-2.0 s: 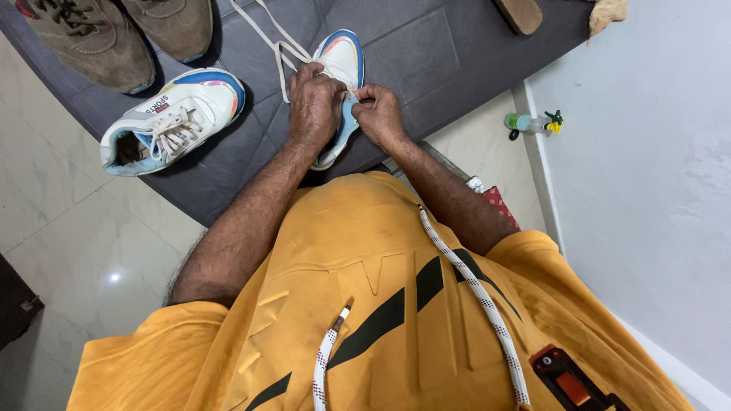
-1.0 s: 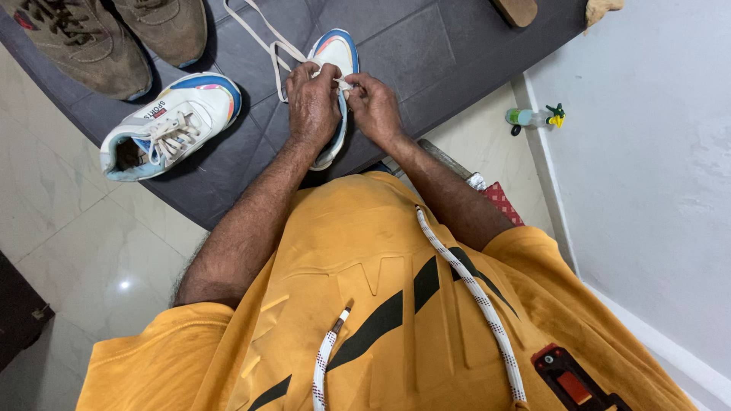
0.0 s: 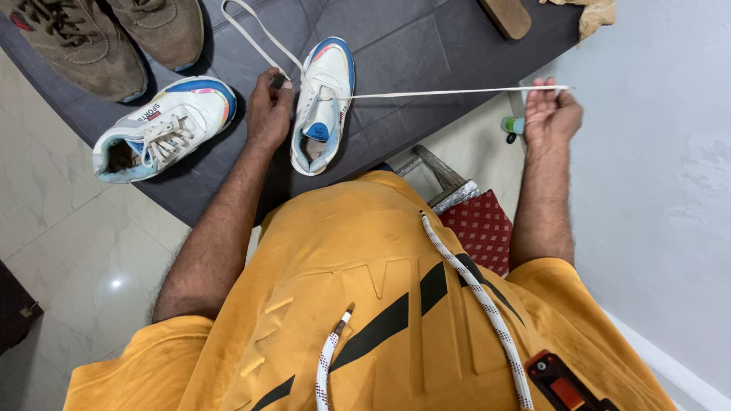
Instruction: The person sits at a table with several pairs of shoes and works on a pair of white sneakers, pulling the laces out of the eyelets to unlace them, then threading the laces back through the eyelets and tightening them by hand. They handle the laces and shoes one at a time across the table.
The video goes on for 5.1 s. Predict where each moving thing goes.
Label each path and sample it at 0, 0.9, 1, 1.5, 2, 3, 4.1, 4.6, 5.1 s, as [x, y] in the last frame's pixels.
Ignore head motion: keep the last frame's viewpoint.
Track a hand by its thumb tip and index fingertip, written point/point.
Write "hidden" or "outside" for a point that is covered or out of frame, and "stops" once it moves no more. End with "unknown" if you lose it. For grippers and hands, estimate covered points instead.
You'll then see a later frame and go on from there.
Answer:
white sneaker with blue trim: [322, 105] [322, 105] [322, 105] [322, 105] [322, 105] [322, 105] [322, 105] [322, 105] [301, 122]
white shoelace: [365, 96] [297, 115] [293, 119] [281, 116] [311, 108] [325, 101] [483, 25] [332, 106] [323, 114]
left hand: [288, 89]/[278, 73] [252, 105]/[246, 76] [274, 107]/[257, 89] [250, 104]/[249, 102] [251, 97]/[249, 97] [321, 38]/outside [459, 36]/[476, 35] [446, 165]/[464, 144] [278, 132]/[271, 117]
right hand: [565, 98]/[553, 85] [315, 125]/[315, 108] [306, 127]/[309, 118] [294, 123]/[298, 126] [349, 86]/[338, 89] [443, 37]/[403, 26] outside unknown

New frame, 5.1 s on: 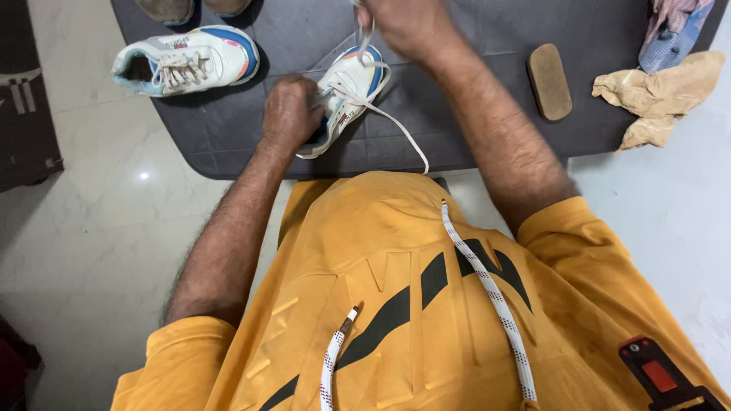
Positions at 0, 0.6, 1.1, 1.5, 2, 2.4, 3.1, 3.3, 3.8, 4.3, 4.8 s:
white sneaker with blue trim: [340, 100] [349, 116] [358, 117] [360, 114] [362, 114] [366, 113] [368, 112] [368, 111] [366, 114] [371, 109] [367, 108]
white shoelace: [365, 100] [362, 101] [367, 105] [370, 101] [372, 101] [374, 105] [375, 103] [373, 105] [341, 92] [356, 103] [369, 112]
left hand: [318, 104]/[315, 88] [341, 102]/[347, 98] [350, 107]/[356, 105] [352, 110]/[360, 102] [359, 104]/[363, 100] [361, 92]/[359, 94] [362, 97]/[361, 99] [340, 71]/[345, 73] outside unknown
right hand: [359, 9]/[354, 13] [363, 120]/[364, 108] [368, 112]/[378, 101] [378, 107]/[387, 92] [378, 105]/[388, 93] [369, 122]/[387, 99] [372, 117]/[387, 103] [367, 120]/[386, 100] [367, 131]/[404, 86] [397, 114]/[406, 107] [390, 153]/[394, 156]

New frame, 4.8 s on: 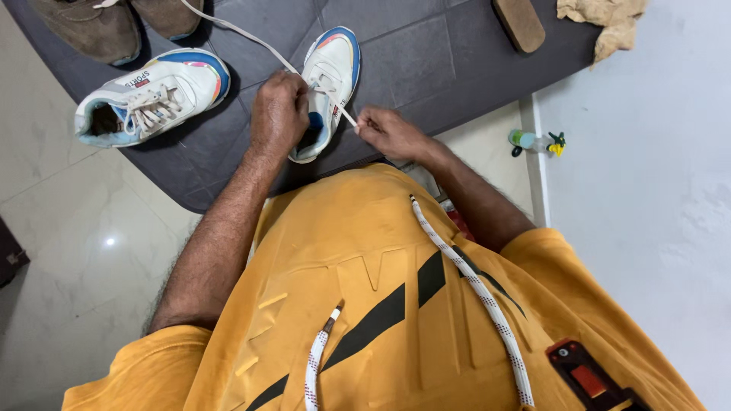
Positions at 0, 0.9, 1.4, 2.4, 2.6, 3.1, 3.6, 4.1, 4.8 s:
white sneaker with blue trim: [326, 92] [326, 74] [324, 67] [334, 91] [340, 89] [341, 83] stops
white shoelace: [329, 95] [337, 110] [340, 132] [313, 83] [319, 77] [319, 69] [322, 67] [324, 65] [329, 69]
left hand: [302, 97]/[304, 89] [309, 115]/[291, 96] [333, 128]/[325, 138] [317, 107]/[312, 109] [331, 102]/[329, 99] [339, 94]/[337, 91] [345, 88]/[342, 84] [341, 86]/[338, 84] [346, 87]/[343, 84]
right hand: [359, 131]/[363, 132] [373, 95]/[363, 95] [352, 129]/[344, 127] [336, 118]/[352, 95] [348, 116]/[359, 88] [362, 110]/[362, 85] [360, 107]/[358, 85] [358, 108]/[354, 87] [363, 96]/[354, 89]

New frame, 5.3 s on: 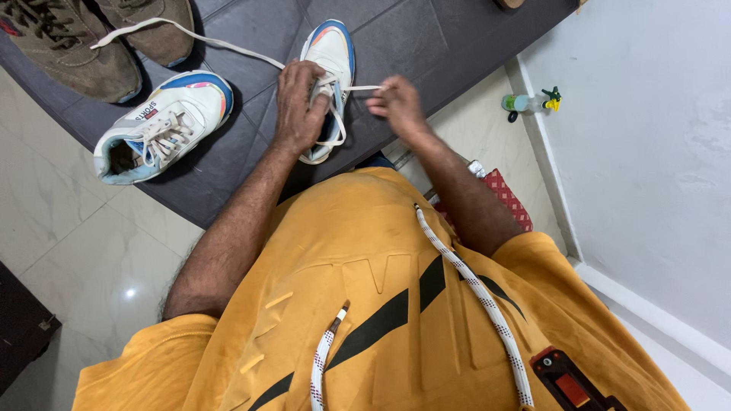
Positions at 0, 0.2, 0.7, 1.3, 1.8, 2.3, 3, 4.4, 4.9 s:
white shoelace: [337, 87] [346, 90] [332, 93] [322, 99] [326, 92] [321, 98] [302, 99] [325, 84] [358, 77]
left hand: [322, 97]/[321, 75] [298, 94]/[292, 63] [311, 128]/[302, 118] [313, 111]/[306, 104] [304, 99]/[297, 101] [269, 74]/[269, 77] [272, 103]/[266, 92] [250, 44]/[249, 53] [479, 119]/[502, 91]
right hand: [385, 88]/[380, 90] [454, 98]/[449, 96] [412, 67]/[418, 60] [377, 127]/[386, 125] [354, 101]/[355, 86] [353, 112]/[355, 117] [335, 105]/[331, 93] [388, 59]/[387, 57] outside

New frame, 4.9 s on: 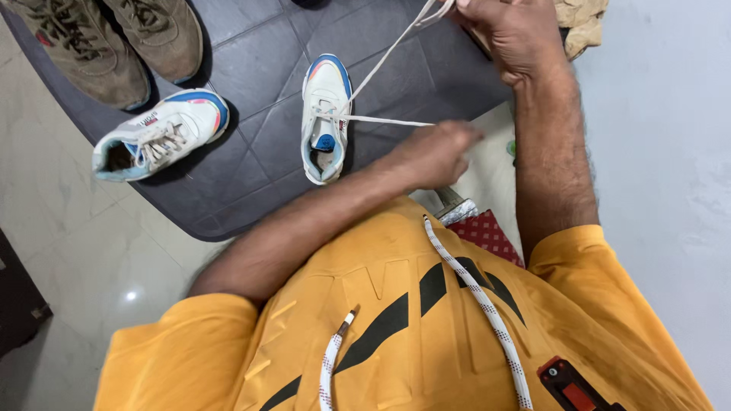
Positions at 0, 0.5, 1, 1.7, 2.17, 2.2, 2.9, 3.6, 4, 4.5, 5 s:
white shoelace: [347, 112] [356, 96] [342, 111] [330, 126] [327, 128] [329, 128] [330, 125] [328, 125] [318, 126] [299, 124] [295, 129]
left hand: [461, 157]/[483, 133] [321, 131]/[316, 117] [299, 123]/[297, 118] [308, 131]/[315, 126] [307, 130]/[314, 121] [308, 130]/[314, 121] [310, 129]/[317, 122] [313, 121]/[314, 122] [285, 118]/[289, 125] [160, 159]/[152, 158] [90, 203]/[71, 197]
right hand: outside outside [333, 6]/[335, 34] [337, 126]/[326, 125] [328, 132]/[324, 126] [327, 132]/[324, 126] [325, 125]/[324, 119] [322, 129]/[326, 118] [331, 136]/[334, 110] [330, 134]/[348, 102] [329, 139]/[348, 104]

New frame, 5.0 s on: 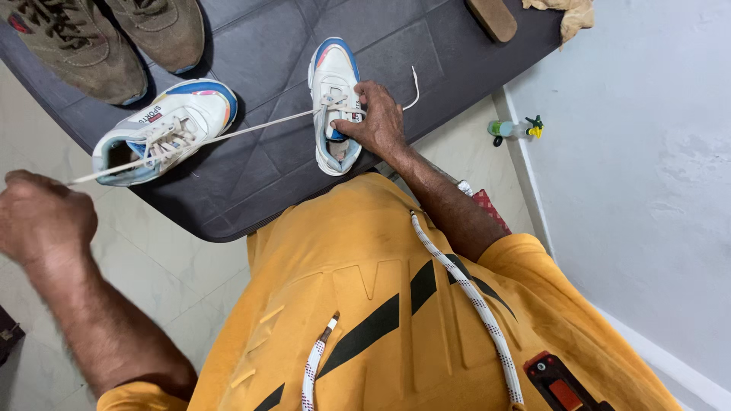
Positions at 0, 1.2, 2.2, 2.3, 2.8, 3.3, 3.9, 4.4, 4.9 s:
white sneaker with blue trim: [335, 105] [329, 107] [326, 86] [326, 86] [326, 86] [326, 86] [334, 100] stops
white shoelace: [297, 115] [341, 117] [343, 152] [348, 143] [331, 152] [333, 158] [327, 104] [326, 98] [326, 96]
left hand: [72, 197]/[49, 189] [324, 126]/[311, 124] [353, 166]/[347, 152] [337, 154]/[329, 155] [341, 160]/[327, 138] [338, 158]/[335, 157] [334, 124]/[329, 117] [337, 114]/[330, 108] [335, 113]/[330, 106]
right hand: [336, 126]/[357, 89] [372, 129]/[373, 129] [368, 154]/[365, 146] [369, 145]/[366, 138] [346, 148]/[338, 146] [341, 153]/[337, 149] [351, 122]/[351, 101] [358, 117]/[351, 100] [354, 115]/[348, 101]

